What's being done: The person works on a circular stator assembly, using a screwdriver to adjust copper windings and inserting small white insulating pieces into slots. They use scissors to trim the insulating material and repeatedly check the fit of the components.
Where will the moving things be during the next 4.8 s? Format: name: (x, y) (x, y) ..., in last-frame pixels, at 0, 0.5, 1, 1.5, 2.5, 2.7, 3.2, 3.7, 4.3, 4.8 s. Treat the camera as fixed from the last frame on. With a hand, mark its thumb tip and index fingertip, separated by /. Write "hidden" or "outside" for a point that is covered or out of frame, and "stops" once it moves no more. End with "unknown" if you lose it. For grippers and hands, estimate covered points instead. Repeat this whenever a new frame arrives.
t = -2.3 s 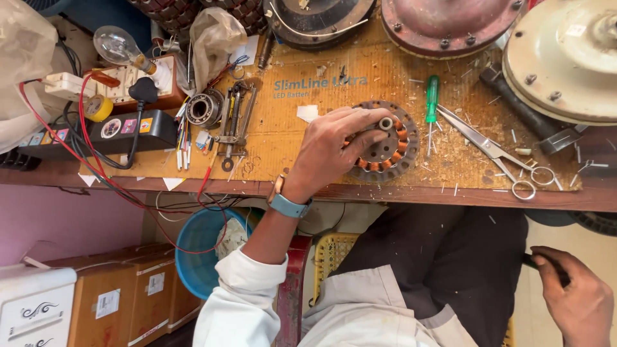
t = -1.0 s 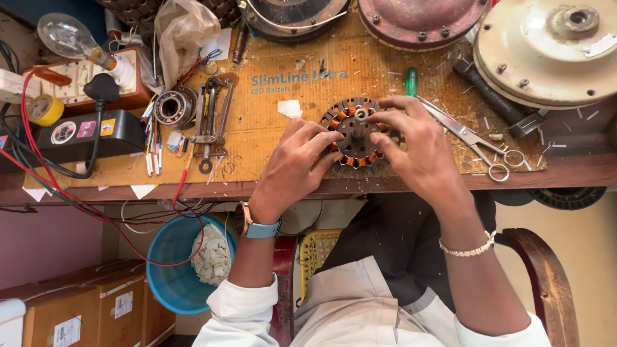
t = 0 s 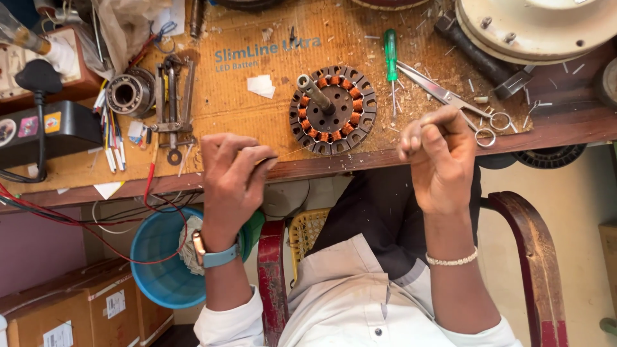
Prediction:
circular stator with copper windings and shaft: (333, 110) (333, 110) (322, 117) (326, 115) (331, 111) (335, 113) (333, 112) (332, 114) (341, 112) (340, 110)
left hand: (273, 159)/(268, 153) (250, 157)/(245, 154) (318, 156)/(315, 133) (330, 152)/(328, 143) (329, 158)/(321, 150) (337, 160)/(332, 146) (362, 158)/(346, 131) (360, 148)/(351, 129) (358, 155)/(353, 138) (357, 156)/(340, 133)
right hand: (431, 129)/(426, 129) (517, 127)/(510, 129) (566, 178)/(552, 185) (347, 187)/(344, 173) (358, 176)/(366, 169) (362, 179)/(372, 173) (384, 177)/(384, 179) (386, 170)/(384, 174) (382, 156)/(380, 160) (401, 147)/(393, 149)

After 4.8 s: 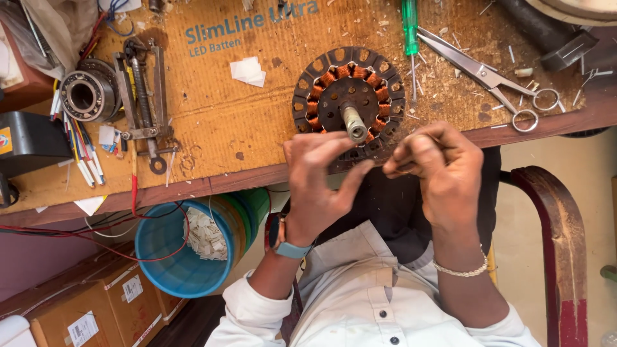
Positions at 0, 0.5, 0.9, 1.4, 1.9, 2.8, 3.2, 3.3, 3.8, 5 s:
circular stator with copper windings and shaft: (348, 101) (345, 109) (345, 106) (336, 90) (326, 73) (344, 90) (350, 90) (352, 95) (351, 92) (356, 85)
left hand: (371, 157)/(349, 134) (353, 101)/(335, 87) (335, 39)/(326, 60) (323, 7)/(327, 30) outside/(318, 13) (334, 9)/(330, 9) (331, 12)/outside (332, 8)/outside (321, 37)/(346, 21) (324, 6)/outside
right hand: (423, 138)/(413, 140) (458, 155)/(448, 145) (400, 128)/(408, 97) (356, 60)/(358, 64) (352, 32)/(355, 29) (352, 69)/(356, 47) (357, 61)/(363, 58) (362, 63)/(362, 60) (376, 83)/(368, 75) (385, 66)/(380, 49)

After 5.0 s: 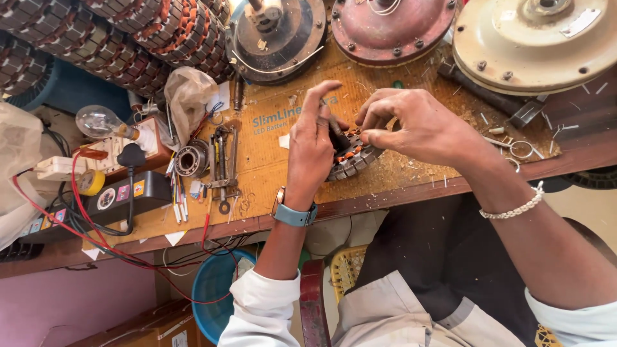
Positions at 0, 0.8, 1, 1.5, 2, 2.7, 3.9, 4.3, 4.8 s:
circular stator with copper windings and shaft: (351, 151) (359, 150) (361, 153) (360, 153) (353, 148) (349, 147) (365, 130) (362, 174) (362, 156)
left hand: (326, 110)/(339, 88) (333, 127)/(330, 134) (336, 128)/(333, 136) (333, 124)/(333, 134) (319, 121)/(334, 128) (316, 123)/(331, 129) (338, 120)/(332, 87) (333, 140)/(337, 107) (360, 158)/(341, 132)
right hand: (363, 138)/(361, 129) (404, 152)/(396, 148) (396, 168)/(386, 161) (412, 165)/(409, 169) outside (374, 158)/(382, 144) (383, 171)/(376, 172) (388, 209)/(378, 208) (371, 218)/(356, 192)

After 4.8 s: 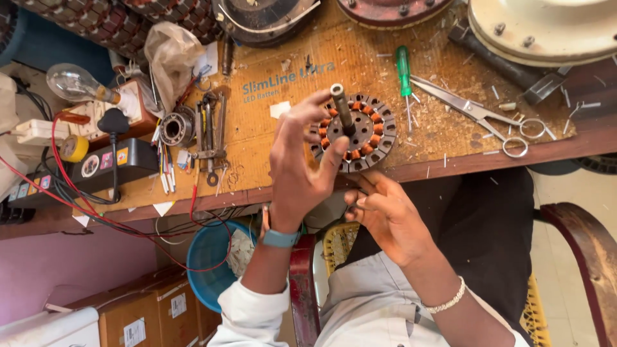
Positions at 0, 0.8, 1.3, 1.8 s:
left hand: (350, 136)/(329, 105) (351, 155)/(347, 149) (339, 156)/(331, 141) (355, 170)/(345, 165)
right hand: (364, 199)/(349, 170) (381, 214)/(363, 192) (447, 215)/(436, 196) (588, 178)/(580, 166)

